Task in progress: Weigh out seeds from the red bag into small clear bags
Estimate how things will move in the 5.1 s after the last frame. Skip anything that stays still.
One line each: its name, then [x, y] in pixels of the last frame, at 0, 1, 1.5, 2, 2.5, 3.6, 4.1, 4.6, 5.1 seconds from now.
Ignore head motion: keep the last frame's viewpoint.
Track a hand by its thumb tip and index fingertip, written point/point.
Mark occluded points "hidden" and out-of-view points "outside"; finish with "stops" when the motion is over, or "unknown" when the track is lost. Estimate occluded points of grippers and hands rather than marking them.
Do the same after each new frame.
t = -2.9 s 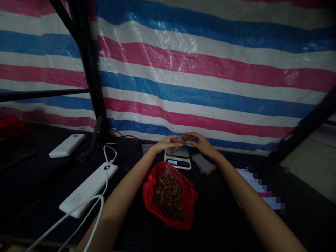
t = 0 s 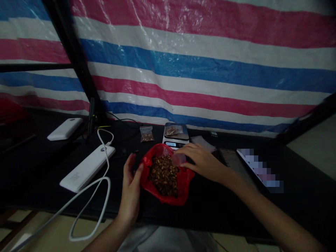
red plastic bag of seeds: [166, 175] [164, 176] [172, 178] [173, 178] [173, 178] [173, 178] [173, 178] [173, 178] [170, 179]
small clear plastic cup: [178, 159] [165, 167] [185, 132] [195, 132] [193, 132] [191, 114] [207, 136] [202, 145] [191, 155]
left hand: [140, 164]/[133, 155] [146, 174]/[142, 163] [151, 178]/[145, 166] [184, 135]/[185, 123] [185, 132]/[185, 125] [186, 127]/[190, 121] [182, 132]/[182, 124] [173, 143]/[178, 135] [154, 177]/[149, 163]
right hand: [181, 165]/[175, 155] [163, 176]/[156, 167] [184, 136]/[181, 128] [192, 135]/[193, 128] [193, 137]/[193, 129] [196, 116]/[188, 112] [211, 142]/[205, 129] [209, 154]/[204, 140] [176, 168]/[169, 166]

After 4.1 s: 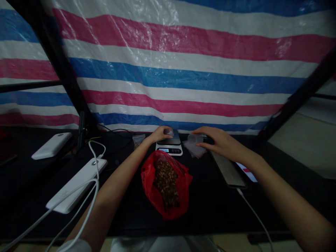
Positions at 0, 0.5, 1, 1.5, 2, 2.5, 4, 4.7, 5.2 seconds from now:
red plastic bag of seeds: [166, 184] [166, 184] [164, 185] [163, 189] stops
small clear plastic cup: [195, 139] [191, 148] [181, 159] [172, 169] [163, 179] [166, 166] [188, 158] stops
left hand: [173, 138]/[173, 130] [163, 149]/[168, 140] [148, 185]/[142, 172] [143, 192]/[142, 181] [139, 176]/[134, 161] [164, 144]/[166, 136] stops
right hand: [197, 144]/[191, 133] [196, 155]/[191, 143] [169, 173]/[163, 172] [159, 188]/[153, 182] [165, 186]/[157, 176] [171, 172]/[162, 163] [169, 139]/[170, 137] [173, 139]/[170, 138] [173, 139]/[171, 139]

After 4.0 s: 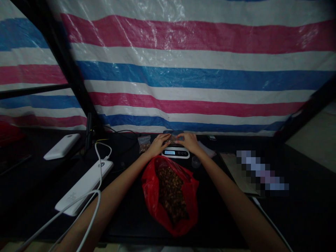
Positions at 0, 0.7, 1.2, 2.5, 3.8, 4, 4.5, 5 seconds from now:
left hand: [170, 142]/[172, 135] [170, 144]/[172, 136] [170, 144]/[172, 136] [164, 136]/[165, 131] [153, 130]/[156, 132] [155, 132]/[158, 134] stops
right hand: [176, 141]/[176, 138] [180, 141]/[177, 140] [180, 141]/[178, 141] [186, 139]/[185, 140] [155, 146]/[151, 147] [158, 146]/[157, 146] [188, 132]/[187, 131] [186, 141]/[185, 140]

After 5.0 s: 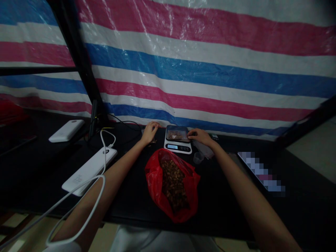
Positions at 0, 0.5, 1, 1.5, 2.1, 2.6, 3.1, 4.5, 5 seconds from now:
small clear bag of seeds: [177, 135] [177, 136] [177, 135] [177, 135] [176, 135] [179, 134] [179, 134] [185, 139] [182, 136]
left hand: [158, 125]/[161, 128] [159, 125]/[161, 128] [159, 126]/[161, 129] [159, 126]/[162, 129] [158, 125]/[161, 128] [159, 126]/[161, 128] [161, 127]/[163, 130] [190, 137]/[188, 136] [187, 140]/[188, 138]
right hand: [189, 137]/[188, 136] [189, 136]/[188, 136] [195, 137]/[192, 136] [192, 139]/[191, 139] [179, 132]/[179, 132] [162, 143]/[156, 143] [254, 182]/[243, 178] [246, 180]/[237, 175] [246, 180]/[237, 176]

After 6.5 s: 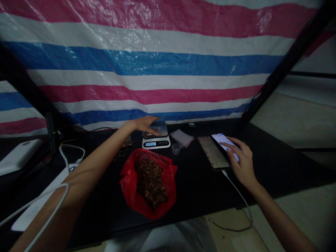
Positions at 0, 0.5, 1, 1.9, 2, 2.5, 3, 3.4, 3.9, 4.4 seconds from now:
left hand: [158, 135]/[160, 121] [150, 137]/[152, 121] [151, 136]/[153, 128] [150, 135]/[153, 128] [150, 135]/[153, 128] [150, 135]/[153, 128] [151, 135]/[152, 128] [153, 130]/[153, 123] [137, 112]/[141, 115] [140, 115]/[143, 118]
right hand: [225, 149]/[219, 142] [167, 128]/[163, 128] [158, 132]/[158, 129] [155, 133]/[156, 132] [155, 133]/[156, 132] [156, 132]/[156, 131] [157, 132]/[156, 131] [163, 126]/[163, 125] [122, 150]/[124, 147] [198, 134]/[193, 132]

